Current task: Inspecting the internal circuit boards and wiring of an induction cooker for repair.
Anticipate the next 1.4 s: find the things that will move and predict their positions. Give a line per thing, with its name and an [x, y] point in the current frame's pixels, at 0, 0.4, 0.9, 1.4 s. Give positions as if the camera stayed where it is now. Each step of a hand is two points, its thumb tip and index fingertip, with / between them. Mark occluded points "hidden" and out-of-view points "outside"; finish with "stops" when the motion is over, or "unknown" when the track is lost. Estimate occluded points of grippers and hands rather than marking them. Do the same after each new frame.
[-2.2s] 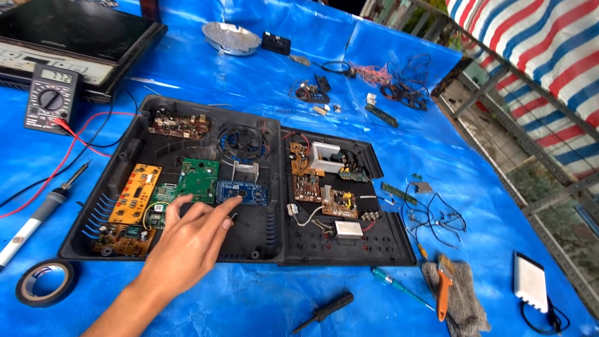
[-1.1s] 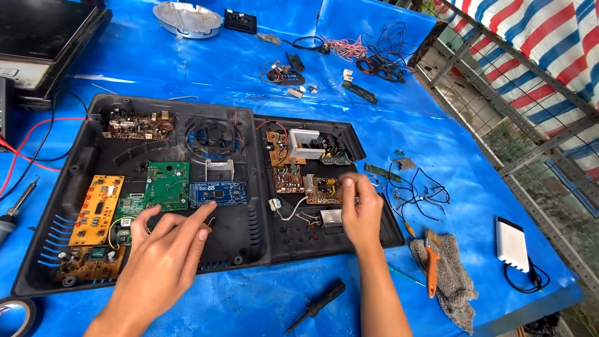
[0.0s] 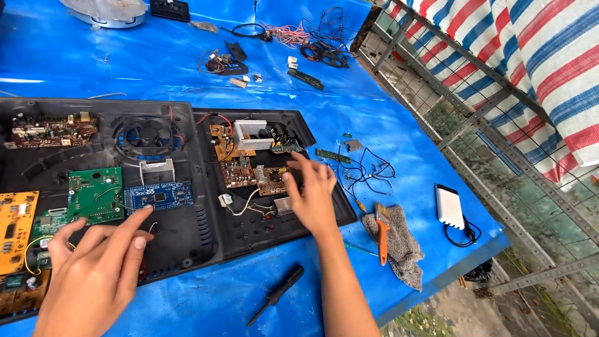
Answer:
right hand: [284, 176]/[290, 156] [352, 182]/[349, 177] [343, 183]/[345, 187] [348, 183]/[343, 191]

